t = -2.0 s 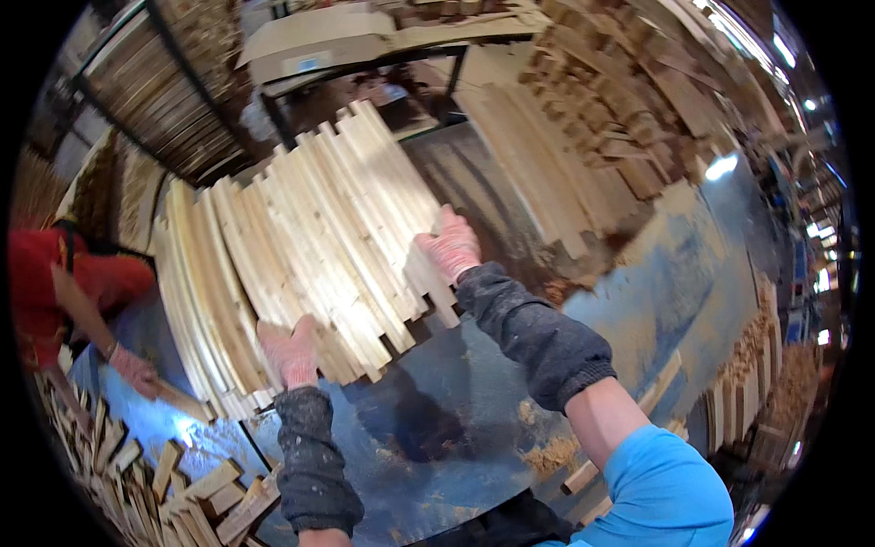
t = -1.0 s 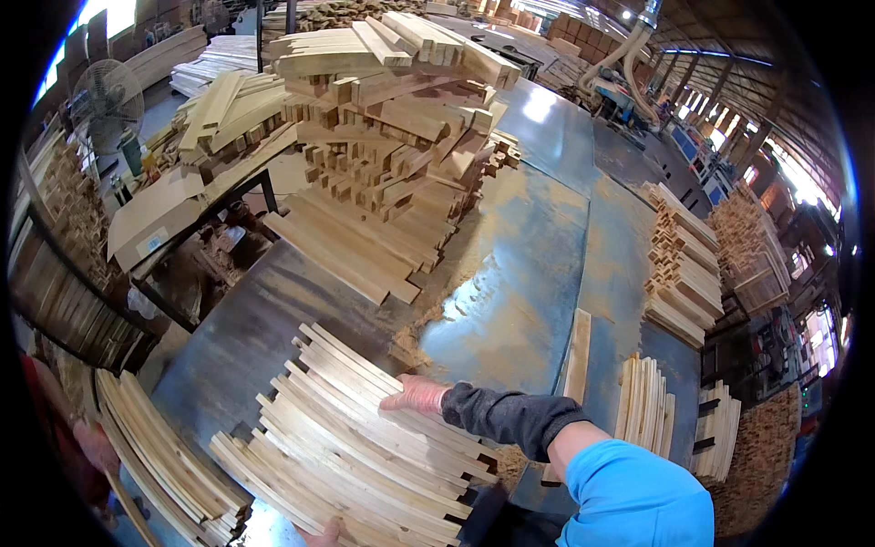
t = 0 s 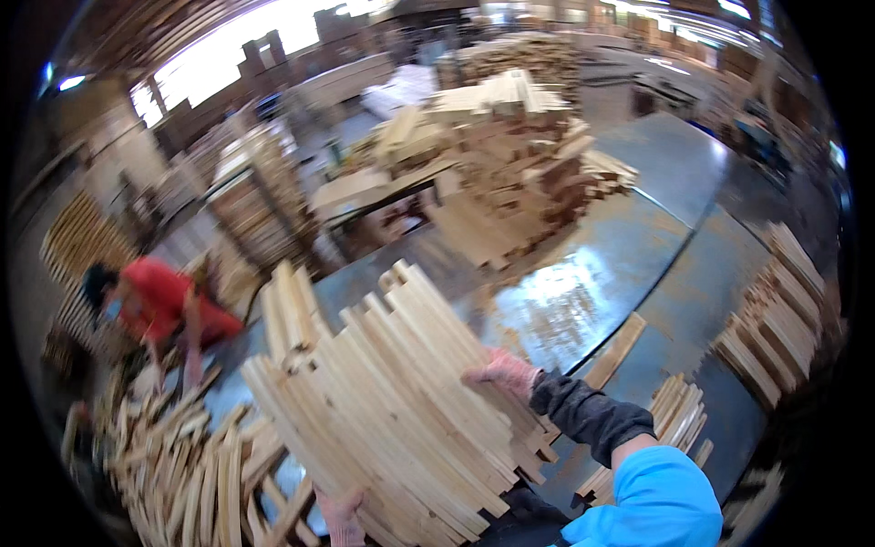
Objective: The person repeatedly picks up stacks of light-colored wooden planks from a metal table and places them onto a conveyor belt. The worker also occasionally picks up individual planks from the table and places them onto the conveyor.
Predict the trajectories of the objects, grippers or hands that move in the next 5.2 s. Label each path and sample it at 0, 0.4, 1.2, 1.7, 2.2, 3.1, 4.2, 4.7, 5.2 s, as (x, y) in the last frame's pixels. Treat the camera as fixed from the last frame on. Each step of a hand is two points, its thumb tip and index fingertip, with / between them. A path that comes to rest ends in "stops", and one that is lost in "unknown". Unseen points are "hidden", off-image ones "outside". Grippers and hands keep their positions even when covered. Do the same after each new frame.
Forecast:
wide bundle of pale wooden slats: (396, 410) outside hidden hidden hidden hidden hidden hidden hidden
left hand: (362, 486)/(349, 471) outside unknown
right hand: (470, 375)/(466, 362) (414, 472)/(408, 458) unknown

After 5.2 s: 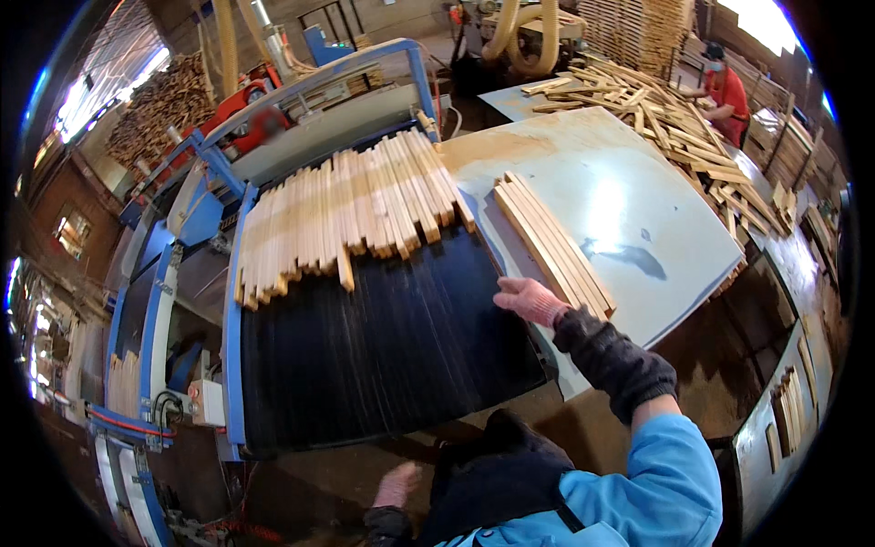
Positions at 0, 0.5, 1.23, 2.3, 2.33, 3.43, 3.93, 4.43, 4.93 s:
left hand: (405, 473)/(408, 469) (441, 512)/(444, 514) (356, 495)/(363, 498) (251, 425)/(257, 426) (248, 419)/(255, 419) (142, 235)/(145, 234) (162, 191)/(163, 191) (186, 178)/(186, 176) (197, 171)/(193, 172)
right hand: (490, 296)/(494, 278) (464, 401)/(454, 395) (285, 476)/(287, 466) (155, 320)/(161, 305) (153, 314)/(160, 301) (194, 292)/(201, 297) (186, 248)/(189, 257) unknown

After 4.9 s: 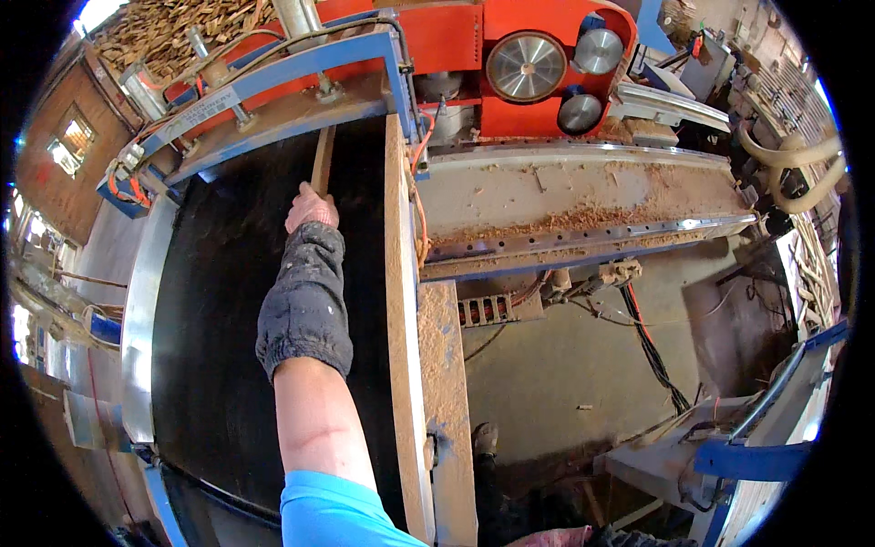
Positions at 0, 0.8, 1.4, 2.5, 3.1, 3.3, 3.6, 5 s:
single wooden slat: (323, 161) (310, 300) hidden hidden hidden hidden hidden hidden
left hand: (327, 197)/(308, 192) (296, 358)/(297, 361) outside unknown

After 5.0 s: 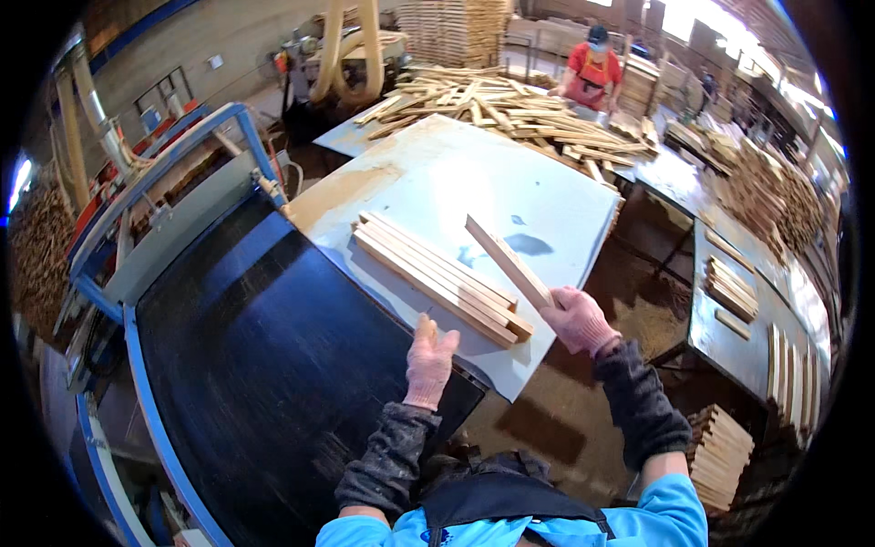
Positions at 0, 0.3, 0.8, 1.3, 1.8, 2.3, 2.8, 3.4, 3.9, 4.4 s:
single wooden slat: (511, 267) (451, 248) hidden hidden hidden hidden hidden hidden hidden hidden
small bundle of wooden slats: (440, 279) (435, 274) (355, 319) (209, 448) (190, 456) stops
left hand: (452, 335)/(423, 319) (463, 314)/(430, 304) (392, 354)/(352, 353) (255, 492)/(229, 488) outside outside outside unknown
right hand: (541, 312)/(542, 301) (474, 264)/(479, 267) (385, 341)/(388, 328) (232, 471)/(246, 449) (215, 448)/(217, 444) (340, 522)/(316, 509) outside unknown

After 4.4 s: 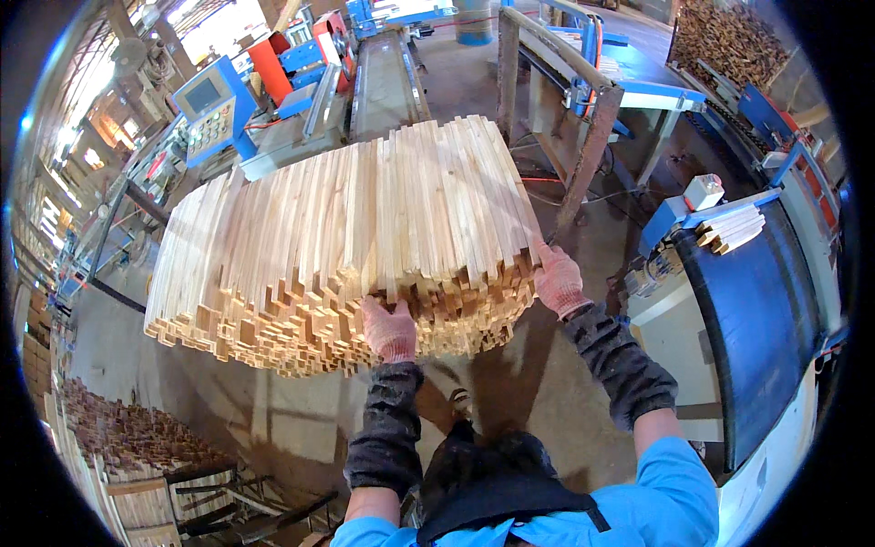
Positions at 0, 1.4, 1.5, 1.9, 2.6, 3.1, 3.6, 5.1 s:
wide bundle of pale wooden slats: (454, 202) (476, 296) (480, 324) (473, 347) (552, 303) (762, 371) (780, 345) (742, 285)
left hand: (401, 301)/(373, 300) (406, 376)/(406, 355) (406, 384)/(412, 370) (406, 374)/(417, 369) (434, 391)/(418, 352) (697, 352)/(695, 337) (749, 311)/(738, 302) (448, 401)/(447, 391)
right hand: (540, 272)/(536, 236) (543, 303)/(535, 306) (554, 325)/(544, 326) (542, 360)/(533, 330) (611, 428)/(645, 371) (736, 431)/(742, 416) (755, 397)/(754, 394) (600, 380)/(597, 372)

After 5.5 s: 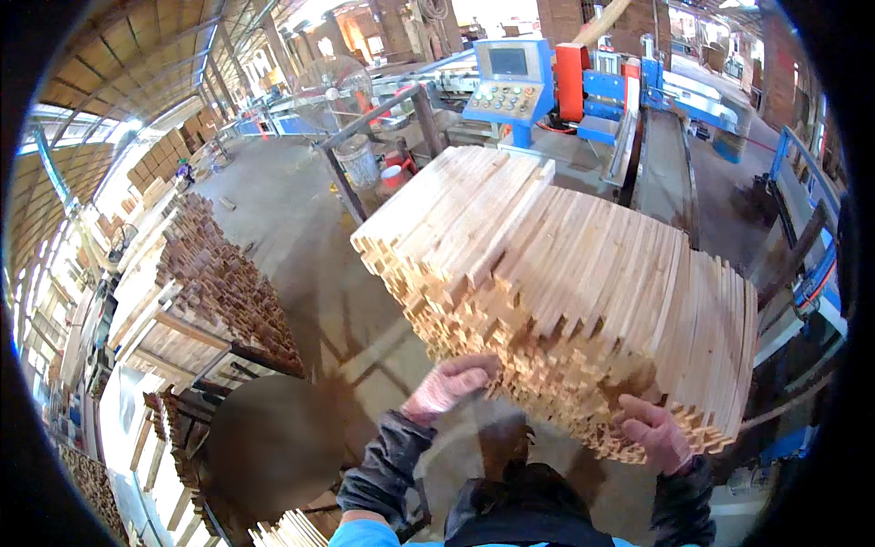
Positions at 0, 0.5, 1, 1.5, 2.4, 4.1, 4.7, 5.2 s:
wide bundle of pale wooden slats: (454, 212) (447, 218) (460, 219) (474, 216) (481, 227) hidden hidden hidden
left hand: (482, 374)/(490, 358) (402, 231)/(386, 218) (403, 215)/(382, 225) (405, 220)/(388, 234) (414, 219)/(420, 214) unknown
right hand: (624, 425)/(621, 400) (517, 259)/(522, 264) (484, 258)/(514, 269) (501, 234)/(514, 246) (513, 208)/(538, 234) unknown

